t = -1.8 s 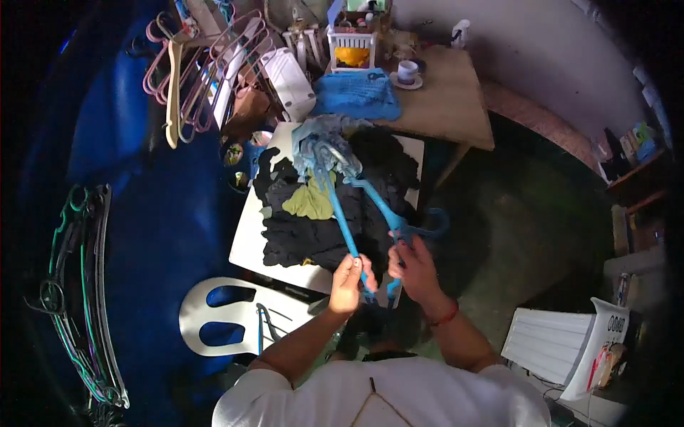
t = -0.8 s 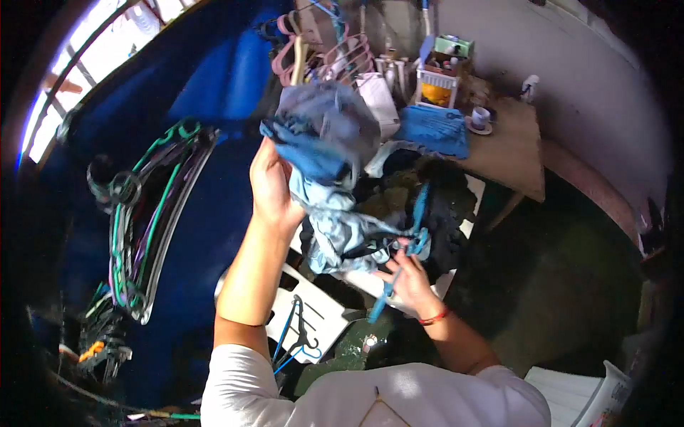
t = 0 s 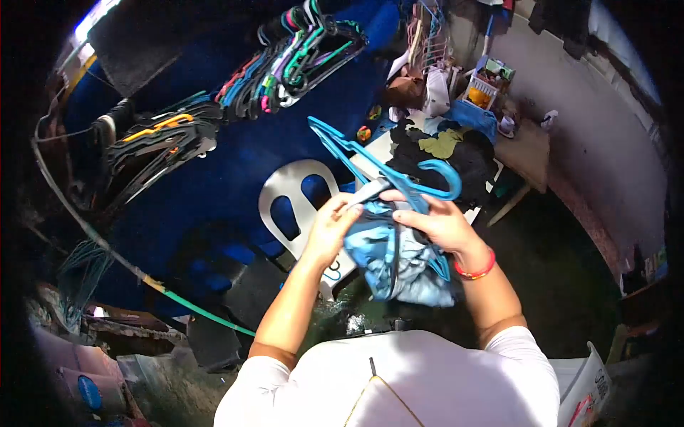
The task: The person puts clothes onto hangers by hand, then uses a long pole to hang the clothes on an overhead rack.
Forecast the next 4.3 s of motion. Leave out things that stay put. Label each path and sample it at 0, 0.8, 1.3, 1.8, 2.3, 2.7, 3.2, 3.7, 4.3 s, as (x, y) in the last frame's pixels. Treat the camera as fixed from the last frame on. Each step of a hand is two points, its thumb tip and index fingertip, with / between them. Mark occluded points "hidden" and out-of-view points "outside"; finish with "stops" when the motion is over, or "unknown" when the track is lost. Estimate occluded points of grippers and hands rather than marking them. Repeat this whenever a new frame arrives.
light blue plastic hanger: (387, 184) (406, 210) (490, 189) (438, 189) (406, 242) (399, 233) (410, 221) (406, 206) (391, 212)
blue camouflage tank top: (393, 251) (397, 257) (404, 252) (384, 239) (373, 269) (385, 271) (394, 267) (408, 251) (399, 271)
left hand: (361, 210)/(361, 206) (320, 193)/(353, 174) (352, 223)/(359, 218) (345, 225)/(348, 203) (306, 216)/(310, 217) (344, 234)/(338, 226) (353, 230)/(344, 221) (326, 234)/(327, 225) (310, 251)/(311, 245)
right hand: (397, 214)/(388, 197) (429, 256)/(420, 246) (477, 215)/(480, 210) (459, 207)/(455, 197) (446, 246)/(439, 245) (430, 241)/(422, 235) (442, 219)/(447, 184) (487, 196)/(484, 194) (481, 206)/(484, 184)

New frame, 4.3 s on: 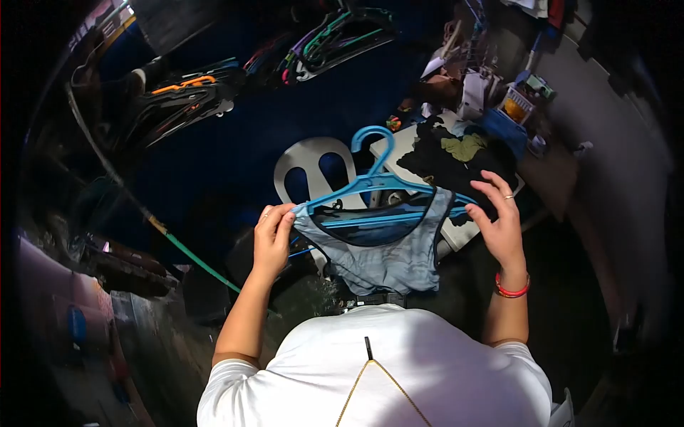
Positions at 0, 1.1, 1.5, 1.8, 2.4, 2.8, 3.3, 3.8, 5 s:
light blue plastic hanger: (378, 194) (148, 291) (85, 317) hidden hidden hidden hidden hidden hidden
blue camouflage tank top: (379, 256) (230, 306) (164, 329) (120, 301) (83, 283) (81, 283) hidden hidden hidden
long green and silver pole: (160, 227) (160, 227) (158, 227) (156, 280) (205, 336) (132, 334) hidden hidden hidden
left hand: (292, 214)/(295, 210) (114, 333)/(112, 336) (80, 353)/(78, 356) unknown
right hand: (471, 207)/(479, 184) (203, 242)/(197, 228) (171, 253)/(175, 253) (171, 302)/(184, 304) (227, 347)/(231, 339) (154, 347)/(159, 342) (97, 340)/(96, 328) unknown

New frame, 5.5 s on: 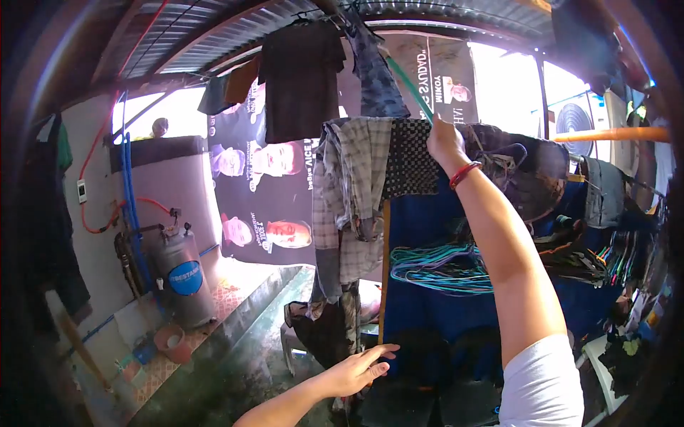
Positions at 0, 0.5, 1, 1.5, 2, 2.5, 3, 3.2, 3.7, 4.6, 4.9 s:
blue camouflage tank top: (374, 73) (350, 74) (350, 74) (350, 74) hidden hidden hidden hidden hidden hidden hidden
long green and silver pole: (387, 58) (384, 89) (451, 309) (539, 336) (505, 345) stops
black plastic hanger: hidden hidden hidden (530, 402) (530, 402) (530, 402) (530, 402) (532, 400) (544, 378) hidden hidden
left hand: (388, 365)/(395, 346) (401, 380)/(408, 362) (488, 338)/(480, 317) (541, 350)/(539, 347) (507, 359)/(503, 352) (547, 349)/(547, 343) (523, 401)/(519, 403) (513, 403)/(511, 402) (531, 393)/(529, 393) (627, 364)/(625, 370) (647, 332)/(646, 335)
right hand: (435, 128)/(436, 121) (424, 204)/(431, 186) (473, 414)/(476, 405) outside outside (580, 396)/(581, 394) outside outside outside unknown

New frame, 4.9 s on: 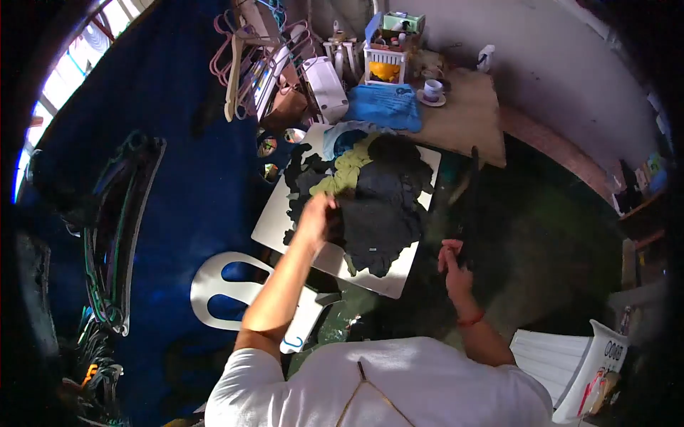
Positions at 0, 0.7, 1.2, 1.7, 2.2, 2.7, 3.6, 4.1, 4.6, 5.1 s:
black plastic hanger: (470, 213) (367, 190) (253, 218) (212, 333) (209, 390) (210, 396) (282, 376) (281, 408) outside outside
black T-shirt with tiger print: (369, 224) (250, 241) (301, 295) (274, 376) (265, 422) outside (290, 421) outside outside outside
left hand: (330, 199)/(330, 207) (220, 270)/(223, 240) (353, 358)/(354, 337) (220, 381)/(217, 366) outside outside outside outside outside outside
right hand: (447, 248)/(444, 243) (371, 226)/(359, 206) (301, 274)/(289, 276) (253, 393)/(244, 383) outside outside outside/(277, 419) outside outside outside

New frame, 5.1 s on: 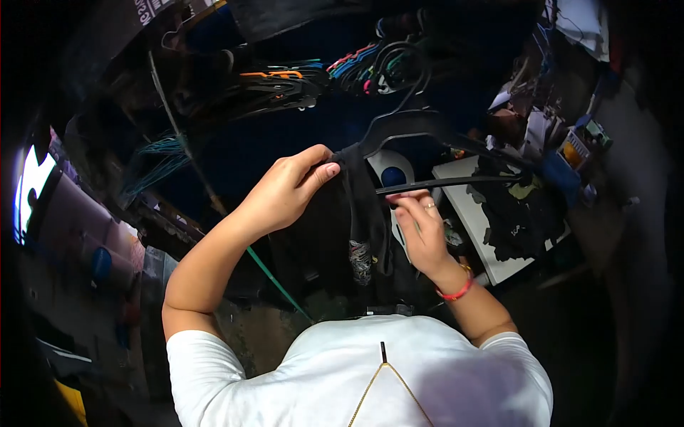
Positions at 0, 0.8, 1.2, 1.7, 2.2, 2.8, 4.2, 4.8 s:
long green and silver pole: (218, 207) (218, 207) (218, 207) (218, 207) (218, 207) (218, 207) (215, 197) (227, 325)
black plastic hanger: (422, 144) (381, 133) (402, 173) (405, 203) (386, 215) (365, 196) (112, 250) (65, 216)
black T-shirt with tiger print: (347, 235) (362, 249) (414, 260) (425, 267) (374, 279) (340, 275) (132, 271) (105, 264)
left hand: (339, 169)/(327, 171) (294, 161)/(292, 163) (285, 195)/(281, 187) (312, 228)/(311, 222) (308, 244)/(305, 231) (239, 264)/(235, 244) (101, 278)/(96, 274) (61, 249)/(61, 249)
right hand: (396, 212)/(394, 204) (464, 251)/(452, 239) (523, 233)/(511, 224) (525, 213)/(507, 195) (453, 236)/(457, 225) (465, 214)/(459, 204) (221, 227)/(225, 229) (240, 323)/(263, 326)

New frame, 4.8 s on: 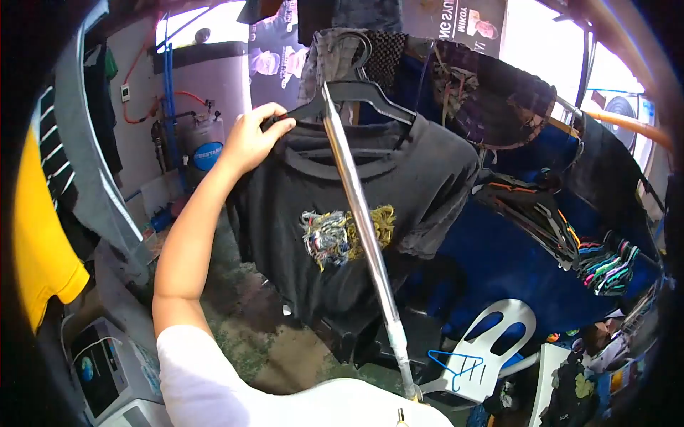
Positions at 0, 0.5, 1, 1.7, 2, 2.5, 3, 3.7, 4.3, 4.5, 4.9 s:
long green and silver pole: (413, 390) (410, 414) (415, 393) (389, 71) outside outside outside outside (348, 9) (436, 41) (487, 305)
black plastic hanger: (351, 107) (354, 87) (326, 42) hidden hidden hidden hidden hidden hidden hidden hidden
black T-shirt with tiger print: (347, 224) (350, 238) (324, 219) (332, 27) (365, 17) outside outside outside outside outside hidden
left hand: (292, 123)/(282, 119) (279, 112)/(270, 112) (371, 309)/(369, 301) (428, 28)/(441, 43) (353, 107)/(369, 100) (300, 137)/(313, 129) (282, 157)/(293, 151) (280, 169)/(290, 165) (300, 219)/(310, 220) (326, 242)/(335, 244) (494, 314)/(509, 303)
right hand: (419, 392)/(416, 399) (403, 412)/(406, 417) (403, 394)/(412, 400) (417, 350)/(441, 321) (436, 199)/(471, 175) (388, 69)/(405, 56) (386, 28)/(387, 22) (362, 28)/(374, 27) (412, 92)/(422, 96) (453, 235)/(462, 231) (431, 382)/(437, 375)

